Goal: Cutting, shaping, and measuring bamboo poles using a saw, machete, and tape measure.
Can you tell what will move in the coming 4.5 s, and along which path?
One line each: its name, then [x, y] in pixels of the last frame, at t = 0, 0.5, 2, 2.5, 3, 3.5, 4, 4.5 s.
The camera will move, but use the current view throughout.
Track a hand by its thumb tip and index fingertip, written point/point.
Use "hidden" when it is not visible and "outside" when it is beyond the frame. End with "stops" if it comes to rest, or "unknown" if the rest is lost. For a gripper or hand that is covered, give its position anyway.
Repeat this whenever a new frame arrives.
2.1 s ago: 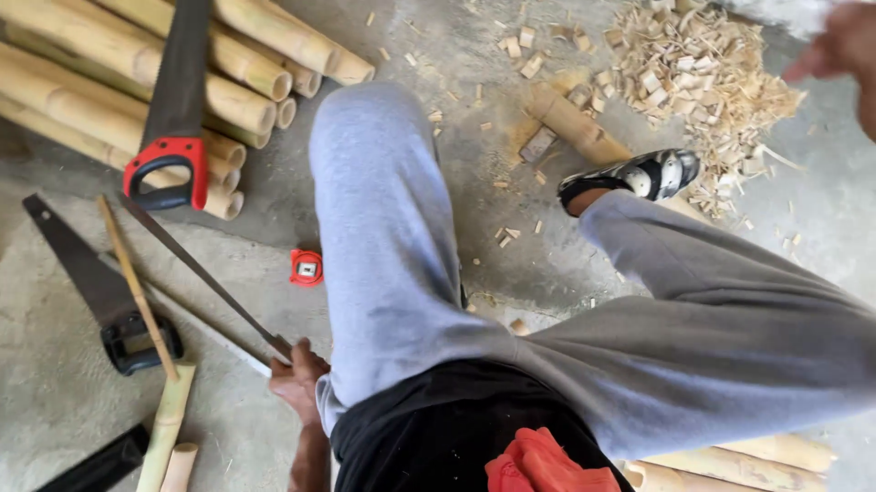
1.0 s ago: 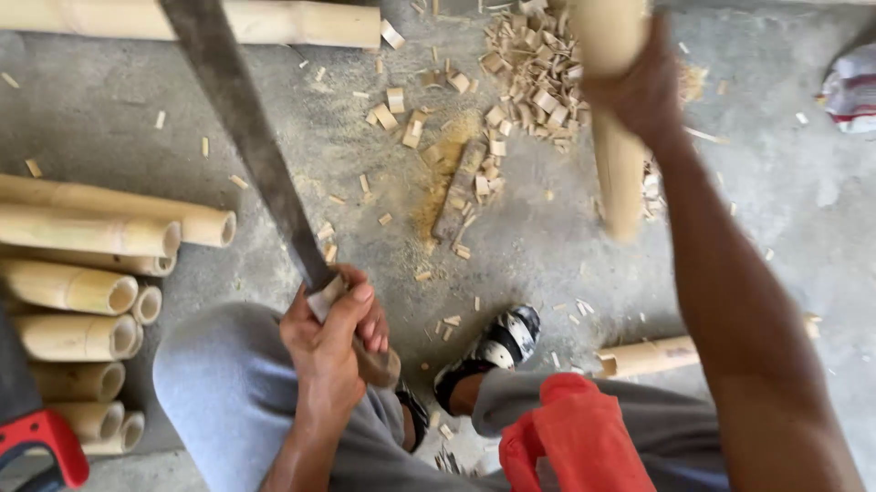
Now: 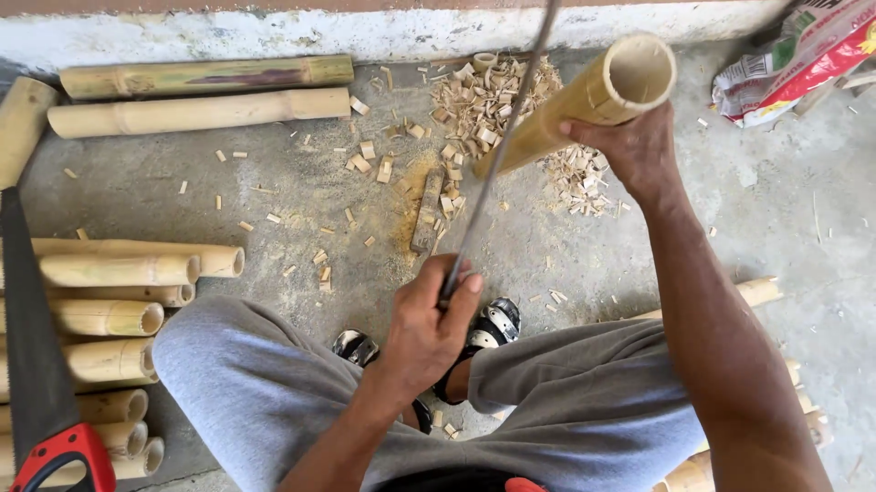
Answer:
machete with wooden handle: [497, 161] [606, 156] [620, 159] [621, 157] [620, 152] [601, 140] [588, 176] [598, 180]
yellow bamboo pole: [568, 116] [594, 144] [600, 149] [598, 151] [591, 145] [591, 145] [623, 148] [608, 144]
left hand: [473, 281]/[467, 273] [561, 247]/[552, 260] [567, 249]/[558, 258] [567, 244]/[550, 256] [567, 235]/[546, 259] [558, 229]/[537, 253] [552, 236]/[561, 271] [561, 256]/[564, 286]
right hand: [561, 126]/[605, 68] [563, 168]/[604, 127] [571, 175]/[604, 141] [571, 174]/[605, 140] [730, 119]/[757, 78] unknown

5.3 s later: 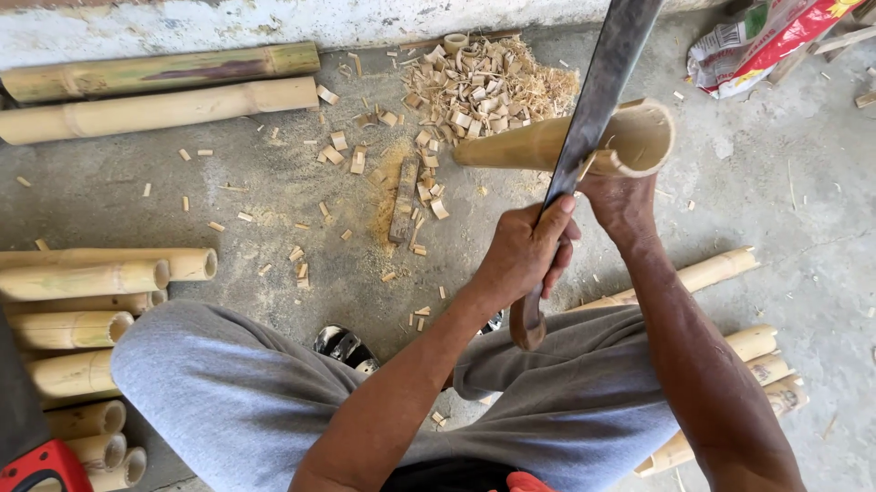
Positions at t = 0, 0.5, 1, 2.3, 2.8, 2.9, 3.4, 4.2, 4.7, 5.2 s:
machete with wooden handle: [579, 146] [535, 177] [523, 182] [573, 161] [576, 160] [587, 160] [581, 162] [558, 161] [459, 209] [540, 213]
yellow bamboo pole: [550, 145] [575, 141] [566, 140] [554, 156] [549, 155] [545, 155] [539, 154] [538, 158] [555, 152] [543, 155]
left hand: [568, 204]/[573, 240] [511, 267]/[518, 284] [503, 283]/[503, 305] [525, 250]/[517, 262] [524, 253]/[518, 269] [529, 254]/[523, 266] [526, 256]/[520, 267] [512, 254]/[504, 274] [442, 260]/[478, 290] [500, 268]/[520, 312]
right hand: [562, 165]/[590, 135] [567, 163]/[606, 114] [559, 163]/[598, 117] [530, 184]/[563, 142] [528, 184]/[559, 147] [526, 184]/[559, 144] [522, 184]/[555, 146] [518, 190]/[558, 140] [546, 186]/[580, 127] [545, 182]/[577, 136]

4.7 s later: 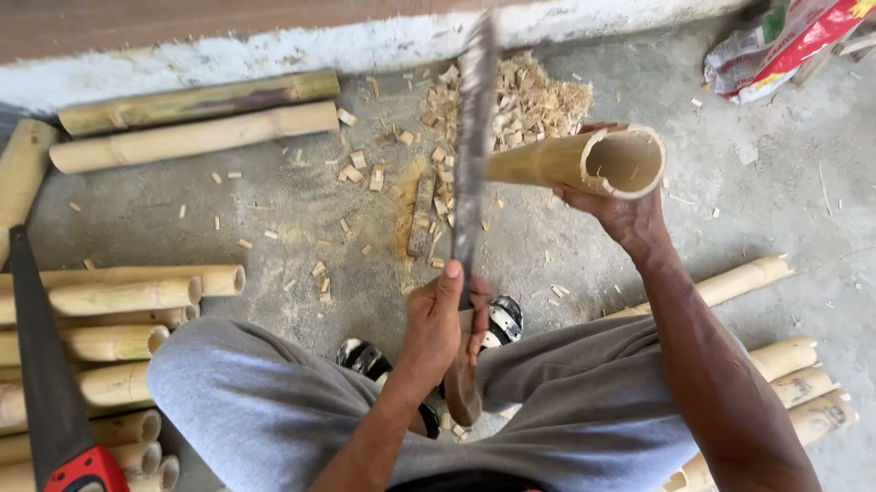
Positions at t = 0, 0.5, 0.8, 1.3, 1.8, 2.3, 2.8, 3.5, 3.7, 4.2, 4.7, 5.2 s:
machete with wooden handle: [467, 219] [546, 221] [581, 169] [582, 164] [478, 218] [542, 213] [542, 202] [539, 217] [481, 211] [469, 229] [583, 164] [591, 165]
yellow bamboo pole: [558, 161] [547, 164] [551, 163] [553, 160] [558, 165] [546, 162] [546, 160] [547, 155] [567, 153] [583, 136] [562, 149] [550, 157]
left hand: [450, 267]/[486, 297] [507, 275]/[528, 318] [526, 260]/[522, 273] [529, 257]/[519, 273] [468, 257]/[502, 288] [502, 263]/[525, 307] [497, 267]/[522, 307] [495, 270]/[522, 313] [451, 273]/[489, 308] [463, 296]/[470, 318] [537, 256]/[530, 269] [544, 265]/[535, 272]
right hand: [554, 194]/[586, 136] [553, 191]/[584, 145] [538, 193]/[571, 143] [538, 189]/[571, 143] [551, 187]/[592, 130] [547, 189]/[586, 135] [548, 183]/[579, 139] [552, 180]/[590, 131] [566, 184]/[605, 122] [587, 138]/[653, 99] [552, 172]/[605, 109] [543, 180]/[589, 128]

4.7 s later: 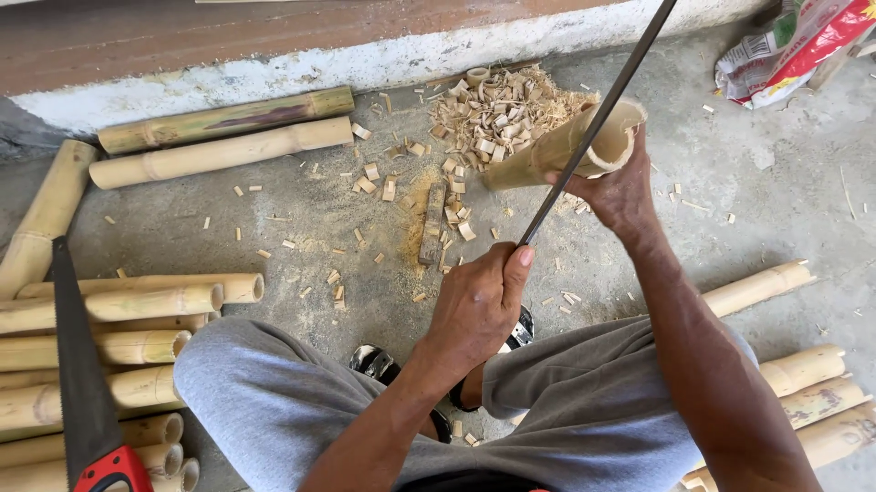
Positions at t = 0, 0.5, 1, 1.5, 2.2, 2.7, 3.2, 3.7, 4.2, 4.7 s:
machete with wooden handle: [569, 167] [574, 166] [558, 164] [560, 167] [578, 169] [542, 163] [554, 163] [564, 172] stops
yellow bamboo pole: [556, 154] [545, 163] [542, 163] [539, 168] [534, 167] [538, 169] [533, 172] stops
right hand: [547, 177]/[595, 116] [538, 185]/[582, 134] [536, 188]/[579, 138] [534, 190]/[577, 136] [534, 191]/[579, 134] [535, 191]/[575, 138] [529, 197]/[569, 141] stops

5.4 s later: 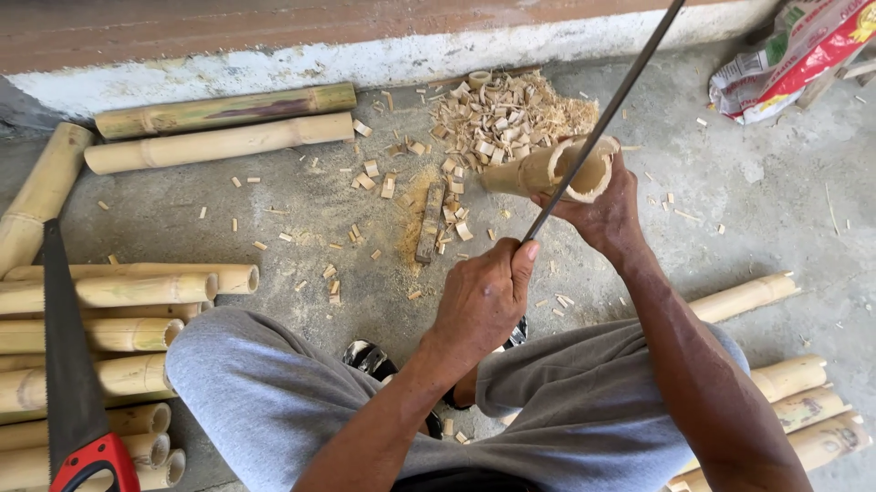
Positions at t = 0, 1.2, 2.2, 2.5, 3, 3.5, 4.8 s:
machete with wooden handle: [575, 164] [560, 169] [498, 214] [553, 219] [546, 200] [525, 242] [402, 295]
yellow bamboo pole: [538, 172] [538, 169] [564, 158] [559, 156] [553, 162] [543, 187] [562, 126]
left hand: [534, 248]/[522, 270] [525, 250]/[515, 272] [469, 259]/[499, 291] [506, 278]/[525, 320] [506, 260]/[529, 302] [481, 298]/[499, 337] [387, 351]/[409, 369]
right hand: [533, 197]/[575, 140] [526, 34]/[554, 15] [587, 185]/[629, 127] [581, 179]/[623, 131] [570, 187]/[612, 134] [541, 197]/[536, 190] [556, 117]/[586, 86]

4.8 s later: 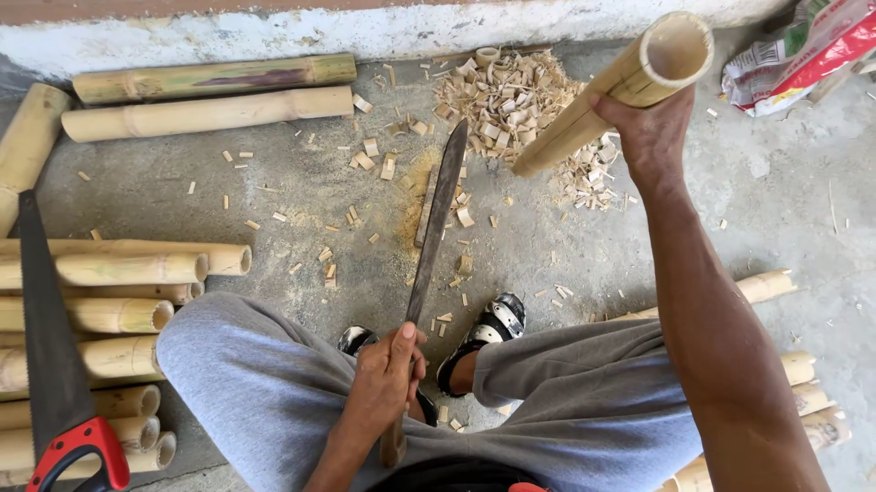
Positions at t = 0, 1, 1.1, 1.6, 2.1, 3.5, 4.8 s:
machete with wooden handle: [423, 273] [595, 153] [607, 148] [626, 137] [639, 137] [629, 128] [611, 172]
yellow bamboo pole: [602, 107] [613, 132] [608, 132] [607, 135] [608, 136] [612, 128] [632, 127]
left hand: [408, 329]/[427, 349] [551, 239]/[545, 258] [560, 233]/[556, 246] [573, 217]/[556, 241] [583, 220]/[568, 237] [585, 207]/[563, 230] [568, 212]/[578, 260]
right hand: [593, 98]/[625, 67] [592, 162]/[637, 113] [593, 157]/[638, 113] [586, 159]/[643, 104] [588, 157]/[643, 112] unknown

